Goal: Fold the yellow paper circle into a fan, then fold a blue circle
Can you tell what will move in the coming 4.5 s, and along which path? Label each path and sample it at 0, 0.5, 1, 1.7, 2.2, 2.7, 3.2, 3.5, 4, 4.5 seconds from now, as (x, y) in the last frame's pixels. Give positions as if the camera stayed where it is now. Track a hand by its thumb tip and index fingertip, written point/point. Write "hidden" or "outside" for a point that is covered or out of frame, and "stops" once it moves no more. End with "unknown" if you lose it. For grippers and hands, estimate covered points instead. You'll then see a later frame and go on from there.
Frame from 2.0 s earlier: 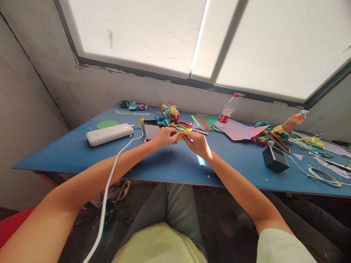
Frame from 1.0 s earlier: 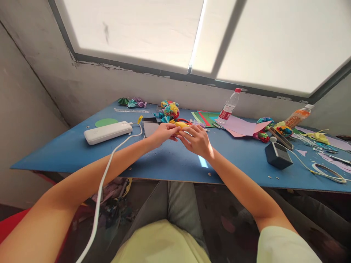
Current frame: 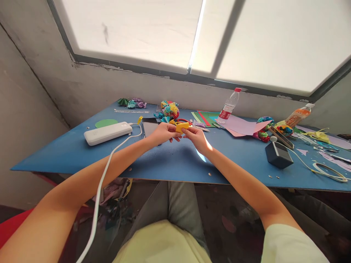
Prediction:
yellow folded paper fan: (182, 127) (182, 130) (182, 134) (181, 139) (182, 138) (180, 134) (184, 130) (182, 128) (178, 126) (180, 129)
left hand: (184, 135)/(183, 134) (180, 134)/(181, 138) (177, 136)/(178, 141) (178, 138)/(178, 142) (182, 140)/(177, 145) (182, 132)/(182, 141) (180, 131)/(176, 139) (181, 133)/(179, 138) (181, 125)/(178, 133) (184, 125)/(179, 134)
right hand: (182, 129)/(178, 128) (181, 130)/(179, 129) (180, 134)/(179, 133) (180, 135)/(184, 138) (183, 133)/(185, 139) (182, 132)/(185, 140) (179, 133)/(179, 139) (185, 129)/(180, 129) (187, 133)/(177, 126) (187, 133)/(177, 126)

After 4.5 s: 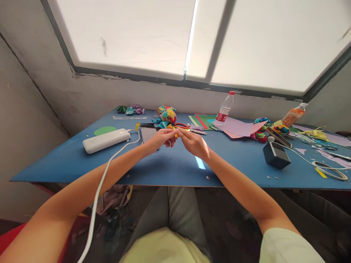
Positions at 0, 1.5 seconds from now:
yellow folded paper fan: (176, 134) (180, 147)
left hand: (179, 130)/(175, 139) (178, 147)/(174, 149)
right hand: (183, 137)/(173, 131) (175, 140)/(180, 148)

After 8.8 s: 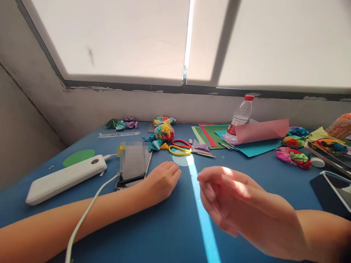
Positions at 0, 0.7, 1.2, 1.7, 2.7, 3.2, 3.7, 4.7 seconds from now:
left hand: (174, 177)/(174, 182) (179, 168)/(176, 170) (184, 177)/(182, 167) (190, 171)/(200, 182) (188, 183)/(205, 188) (194, 200)/(204, 207) (189, 173)/(205, 177) (177, 189)/(181, 180)
right hand: (229, 186)/(199, 186) (209, 182)/(202, 194) (201, 182)/(201, 201) (219, 169)/(186, 154) unknown

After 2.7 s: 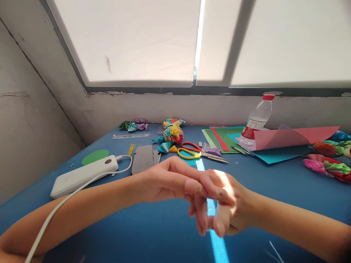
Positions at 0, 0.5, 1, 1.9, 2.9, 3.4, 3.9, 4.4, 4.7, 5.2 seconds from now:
left hand: (199, 192)/(220, 200) (206, 213)/(218, 223) (200, 179)/(218, 186) (186, 194)/(191, 185) unknown

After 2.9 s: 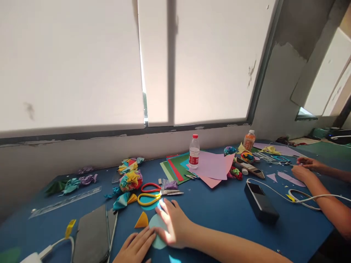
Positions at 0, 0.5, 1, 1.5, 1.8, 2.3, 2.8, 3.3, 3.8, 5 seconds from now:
light blue paper circle: (157, 232) (157, 232) (157, 232) (157, 232) (157, 232) (157, 232) (157, 232) (157, 232) (157, 232) (160, 249)
right hand: (157, 234)/(156, 208) (155, 231)/(151, 213) (159, 226)/(160, 209) (165, 215)/(164, 199) (164, 219)/(162, 205) (173, 207)/(172, 201) (168, 220)/(164, 213) (169, 214)/(165, 210) (163, 242)/(158, 210) outside/(152, 235)

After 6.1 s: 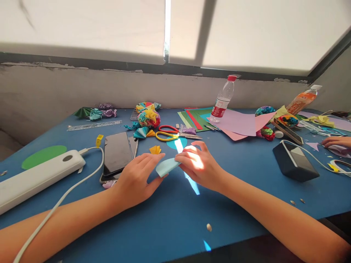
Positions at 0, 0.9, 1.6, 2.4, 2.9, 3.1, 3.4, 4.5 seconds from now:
light blue paper circle: (167, 167) (170, 168) (168, 169) (170, 169) (170, 170) (171, 170) (172, 172) (173, 171)
left hand: (161, 174)/(165, 160) (164, 171)/(164, 170) (164, 172)/(166, 177) (164, 171)/(164, 179) (164, 171)/(163, 184) (164, 171)/(163, 184) (166, 175)/(159, 190) (168, 181)/(160, 190)
right hand: (182, 161)/(178, 163) (186, 161)/(175, 149) (179, 168)/(175, 168) (178, 165)/(179, 171) (179, 164)/(179, 168) (179, 164)/(180, 169) (180, 163)/(180, 169) (181, 162)/(180, 167)

